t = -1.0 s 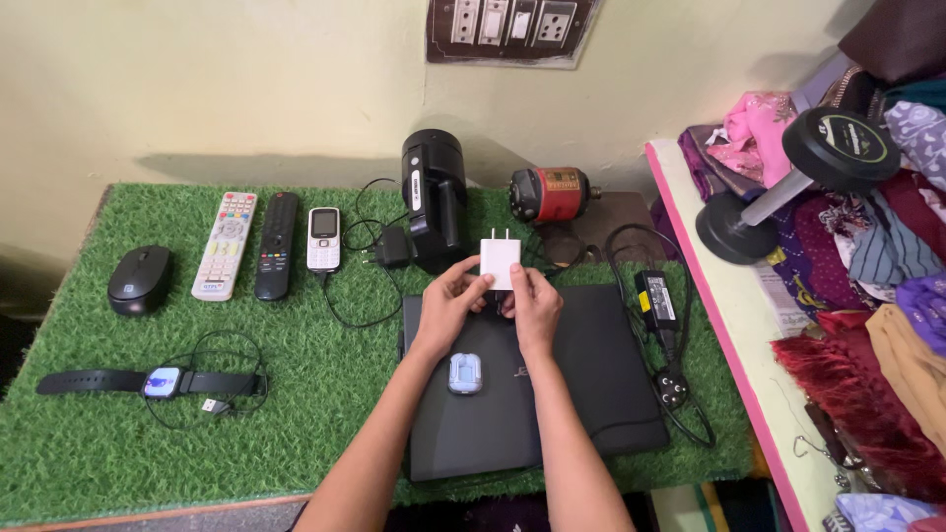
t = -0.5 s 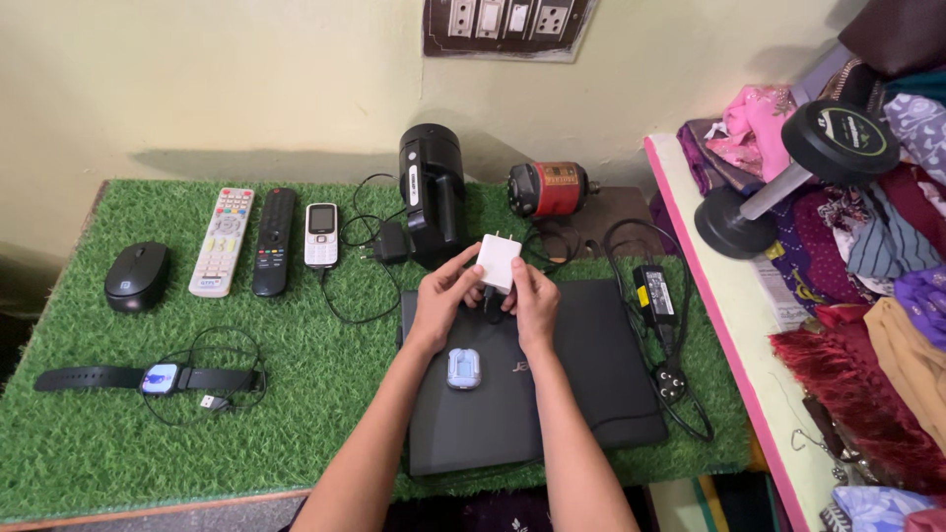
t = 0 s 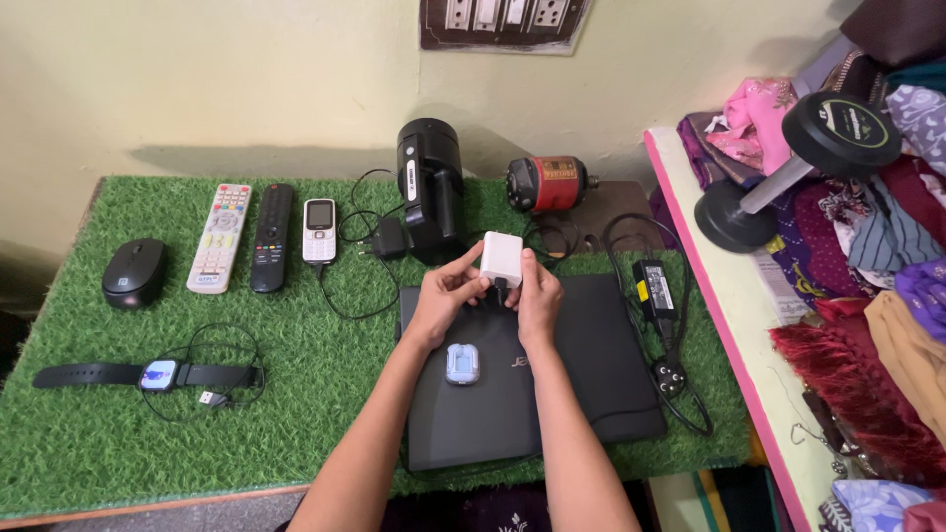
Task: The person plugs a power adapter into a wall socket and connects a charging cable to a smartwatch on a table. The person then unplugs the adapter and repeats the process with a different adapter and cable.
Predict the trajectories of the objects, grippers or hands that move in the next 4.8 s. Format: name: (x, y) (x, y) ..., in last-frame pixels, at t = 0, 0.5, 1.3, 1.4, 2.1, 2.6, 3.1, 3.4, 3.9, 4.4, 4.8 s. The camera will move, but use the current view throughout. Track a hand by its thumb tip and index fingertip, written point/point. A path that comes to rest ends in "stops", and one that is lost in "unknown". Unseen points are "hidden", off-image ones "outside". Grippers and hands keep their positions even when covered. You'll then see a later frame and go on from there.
white power adapter with black cable: (501, 257) (500, 256) (494, 249) (496, 249) (520, 130) (550, 69) (550, 51) (549, 44) (557, 36) stops
left hand: (485, 284)/(483, 246) (475, 294)/(481, 244) (485, 269)/(478, 238) (486, 268)/(479, 238) (512, 145)/(502, 127) (542, 84)/(528, 64) (544, 62)/(531, 43) (546, 53)/(529, 35) (554, 58)/(538, 31) (548, 45)/(538, 27) (547, 42)/(542, 27)
right hand: (529, 254)/(509, 272) (528, 253)/(509, 271) (510, 262)/(506, 261) (513, 259)/(508, 261) (539, 135)/(533, 152) (572, 76)/(572, 76) (563, 69)/(573, 68) (563, 62)/(572, 60) (580, 46)/(581, 61) (539, 79)/(574, 54) (534, 79)/(576, 49)

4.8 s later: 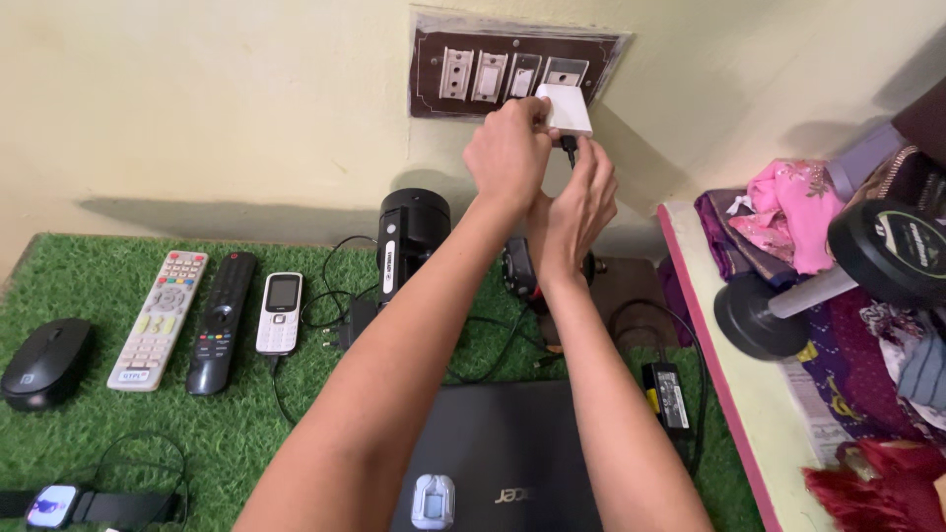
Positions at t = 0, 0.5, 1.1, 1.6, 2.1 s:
left hand: (549, 128)/(544, 109) (521, 234)/(525, 194) (499, 370)/(506, 365) (486, 380)/(491, 371) (473, 389)/(479, 384)
right hand: (533, 169)/(583, 138) (573, 227)/(595, 213) (556, 365)/(543, 347) (561, 368)/(551, 353) (533, 368)/(536, 358)

